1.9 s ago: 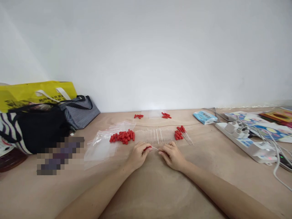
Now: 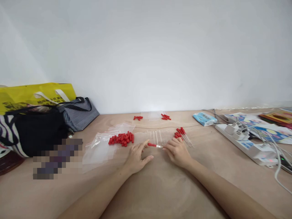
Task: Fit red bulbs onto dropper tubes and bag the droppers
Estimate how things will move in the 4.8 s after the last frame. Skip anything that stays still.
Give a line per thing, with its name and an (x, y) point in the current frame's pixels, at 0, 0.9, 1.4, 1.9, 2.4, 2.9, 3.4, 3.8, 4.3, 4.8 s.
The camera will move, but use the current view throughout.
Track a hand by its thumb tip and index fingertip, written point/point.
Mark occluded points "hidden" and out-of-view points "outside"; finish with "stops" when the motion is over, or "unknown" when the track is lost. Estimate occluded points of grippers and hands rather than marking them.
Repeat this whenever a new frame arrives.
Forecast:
glass dropper with red bulb: (156, 146) (184, 134) hidden hidden hidden hidden hidden hidden hidden hidden
red rubber bulb: hidden hidden (177, 134) (168, 131) (147, 152) (146, 150) (146, 148) (147, 150) (147, 149) (148, 155)
clear glass dropper tube: hidden hidden hidden hidden hidden (160, 138) (160, 144) (157, 149) (156, 152) (156, 155)
left hand: (151, 156)/(150, 144) (150, 157)/(151, 155) (150, 157)/(151, 155) (150, 151)/(152, 150) (149, 153)/(151, 153) (148, 151)/(148, 153) (147, 149)/(149, 150) (149, 152)/(150, 151) (150, 150)/(151, 150) (152, 156)/(152, 159)
right hand: (165, 148)/(165, 149) (180, 134)/(182, 135) (178, 133)/(178, 136) (170, 134)/(170, 136) (161, 137)/(162, 138) (160, 136)/(162, 138) (164, 145)/(160, 143) (162, 151)/(158, 151) (158, 155)/(156, 155) (161, 156)/(157, 157)

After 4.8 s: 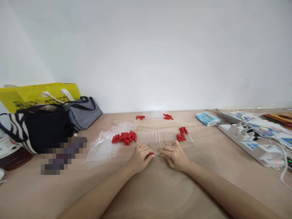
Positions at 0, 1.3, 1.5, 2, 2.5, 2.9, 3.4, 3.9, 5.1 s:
red rubber bulb: (151, 154) (152, 150) (174, 125) (185, 129) hidden hidden hidden hidden hidden
clear glass dropper tube: (158, 154) (160, 151) (180, 131) (190, 137) hidden hidden hidden hidden hidden
red rubber bulb: hidden hidden hidden hidden (179, 136) (160, 142) (148, 151) stops
clear glass dropper tube: hidden hidden hidden hidden hidden hidden hidden (160, 135) (157, 149)
left hand: (154, 155)/(154, 157) (151, 152)/(154, 146) (148, 151)/(149, 140) (150, 153)/(151, 152) (150, 153)/(152, 153) (152, 147)/(155, 148) (151, 153)/(153, 151) (149, 150)/(151, 151) (151, 149)/(153, 150)
right hand: (164, 154)/(159, 155) (163, 151)/(161, 151) (180, 134)/(178, 132) (187, 135)/(188, 134) (179, 136)/(182, 137) (162, 145)/(163, 146) (159, 136)/(161, 138) (161, 136)/(162, 139) (162, 154)/(158, 153)

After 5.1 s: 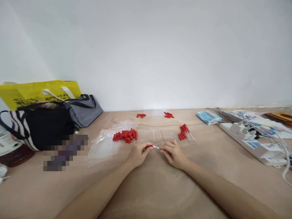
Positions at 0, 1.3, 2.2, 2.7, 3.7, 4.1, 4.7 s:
red rubber bulb: (149, 147) (159, 133) (187, 128) hidden hidden hidden hidden
clear glass dropper tube: (157, 147) (167, 138) (192, 136) hidden hidden hidden hidden
red rubber bulb: hidden hidden hidden (183, 133) (150, 146) (149, 149) (149, 148)
left hand: (152, 147)/(153, 148) (150, 147)/(151, 137) (151, 151)/(153, 150) (151, 152)/(153, 150) (154, 152)/(154, 145) (150, 149)/(156, 144) (150, 149)/(152, 150)
right hand: (162, 151)/(158, 150) (169, 141)/(166, 140) (188, 133)/(189, 133) (184, 131)/(183, 132) (151, 144)/(152, 150) (179, 139)/(181, 142) (181, 140)/(182, 145)

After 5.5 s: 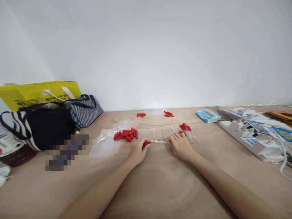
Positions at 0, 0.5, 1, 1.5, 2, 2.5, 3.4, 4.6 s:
red rubber bulb: (147, 144) (147, 142) (147, 144) (148, 144) (149, 145) (151, 149) (150, 146) (179, 127)
clear glass dropper tube: (161, 142) (161, 142) (159, 144) (158, 144) (158, 144) (158, 149) (158, 146) (184, 135)
left hand: (149, 145)/(150, 144) (148, 144)/(151, 142) (149, 143)/(151, 145) (153, 146)/(153, 142) (153, 146)/(154, 143) (154, 150)/(155, 151) (153, 148)/(154, 140) (152, 150)/(154, 148)
right hand: (171, 143)/(170, 144) (171, 143)/(171, 144) (168, 144)/(167, 146) (163, 146)/(159, 146) (162, 147)/(157, 146) (163, 150)/(159, 152) (165, 147)/(161, 145) (183, 132)/(185, 135)

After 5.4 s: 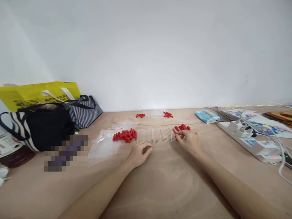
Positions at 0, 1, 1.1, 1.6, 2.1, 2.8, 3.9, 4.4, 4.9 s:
red rubber bulb: (174, 131) (149, 147) (149, 146) (149, 146) (149, 147) (149, 148) (150, 146) (149, 149) (152, 151)
clear glass dropper tube: hidden hidden hidden hidden hidden (173, 136) (159, 145) (156, 149) (157, 151)
left hand: (152, 149)/(153, 148) (150, 148)/(153, 148) (150, 147)/(152, 148) (149, 148)/(151, 148) (150, 148)/(152, 148) (150, 149)/(152, 150) (152, 147)/(154, 147) (153, 149)/(155, 151) (154, 151)/(155, 155)
right hand: (177, 135)/(177, 136) (172, 132)/(175, 134) (173, 132)/(175, 134) (171, 132)/(175, 134) (175, 130)/(179, 134) (174, 132)/(175, 135) (162, 148)/(158, 147) (161, 151)/(156, 150) (159, 152)/(156, 153)

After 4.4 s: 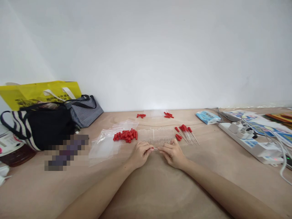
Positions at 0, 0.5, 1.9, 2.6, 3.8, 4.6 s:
red rubber bulb: (150, 149) (153, 151) (150, 148) (181, 128) stops
clear glass dropper tube: (157, 149) (158, 151) (157, 148) (185, 135) hidden (186, 137)
red rubber bulb: (178, 137) (178, 137) (178, 137) (178, 137) (178, 137) (146, 145)
left hand: (153, 149)/(155, 151) (155, 152)/(155, 155) (152, 147)/(154, 147) (150, 148)/(151, 146) (150, 149)/(151, 150) (151, 145)/(152, 144)
right hand: (162, 151)/(156, 150) (160, 152)/(157, 154) (161, 150)/(157, 149) (184, 134)/(185, 136) (179, 134)/(180, 138) (164, 139)/(165, 141)

